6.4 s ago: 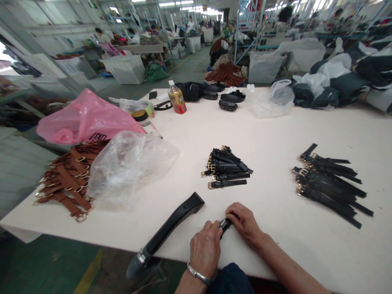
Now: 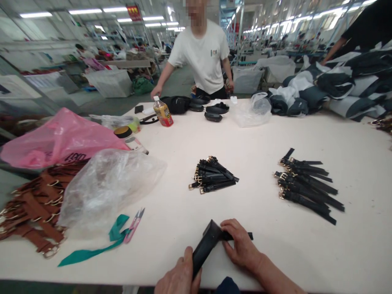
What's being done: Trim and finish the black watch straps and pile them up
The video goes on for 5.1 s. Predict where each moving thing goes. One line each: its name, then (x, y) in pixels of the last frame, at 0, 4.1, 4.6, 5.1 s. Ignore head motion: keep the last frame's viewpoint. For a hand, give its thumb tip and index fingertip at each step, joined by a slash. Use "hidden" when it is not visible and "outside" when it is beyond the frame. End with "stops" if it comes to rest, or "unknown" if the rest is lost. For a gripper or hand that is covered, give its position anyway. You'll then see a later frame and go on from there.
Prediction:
black watch strap with gold buckle: (236, 236) (226, 236) stops
right hand: (228, 244)/(220, 233) (218, 249)/(212, 242) (215, 250)/(210, 246) (215, 239)/(217, 245)

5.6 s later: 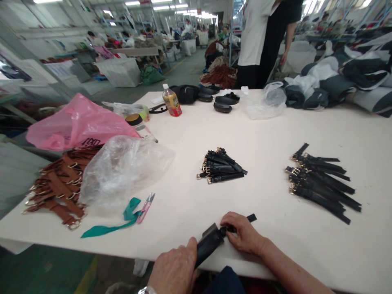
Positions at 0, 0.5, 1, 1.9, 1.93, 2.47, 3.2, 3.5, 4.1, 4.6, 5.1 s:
black electric thread trimmer with hose: (203, 248) (206, 243) (204, 243) (201, 249) (200, 250) (213, 246) (191, 247) (201, 238) (198, 239) (191, 242) (206, 246)
left hand: (190, 265)/(196, 242) (190, 261)/(197, 238) (188, 260)/(195, 239) (187, 266)/(194, 241) (186, 266)/(195, 241) (192, 268)/(199, 251) (177, 267)/(181, 244) (191, 252)/(195, 234) (187, 255)/(191, 240) (182, 260)/(184, 248) (191, 269)/(196, 245)
right hand: (231, 234)/(222, 228) (234, 235)/(224, 224) (234, 235)/(226, 227) (238, 233)/(222, 218) (238, 233)/(222, 218) (237, 231)/(223, 221) (236, 235)/(223, 224) (235, 237)/(224, 223) (236, 236)/(223, 216) (234, 235)/(223, 223) (237, 234)/(223, 218)

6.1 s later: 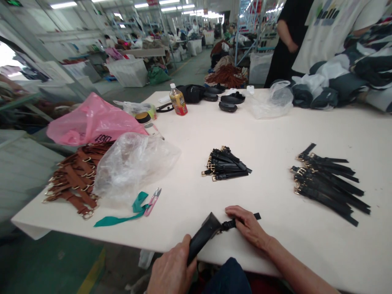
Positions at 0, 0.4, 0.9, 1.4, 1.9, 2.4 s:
black electric thread trimmer with hose: (200, 238) (217, 235) (207, 236) (200, 238) (201, 241) (216, 233)
black watch strap with gold buckle: (239, 221) (242, 221) (239, 220) (249, 221) (247, 221) (251, 220)
left hand: (190, 259)/(192, 238) (207, 250)/(208, 232) (196, 252)/(198, 237) (190, 254)/(191, 244) (191, 259)/(192, 245) (206, 247)/(209, 233)
right hand: (238, 221)/(226, 215) (239, 220)/(227, 211) (238, 220)/(227, 210) (241, 230)/(230, 216) (249, 224)/(237, 211) (245, 226)/(239, 219)

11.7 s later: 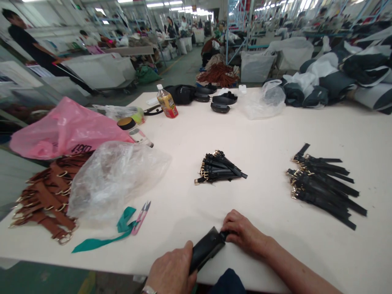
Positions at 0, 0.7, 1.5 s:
black electric thread trimmer with hose: (202, 252) (196, 250) (188, 248)
black watch strap with gold buckle: (223, 236) (217, 243) (208, 257)

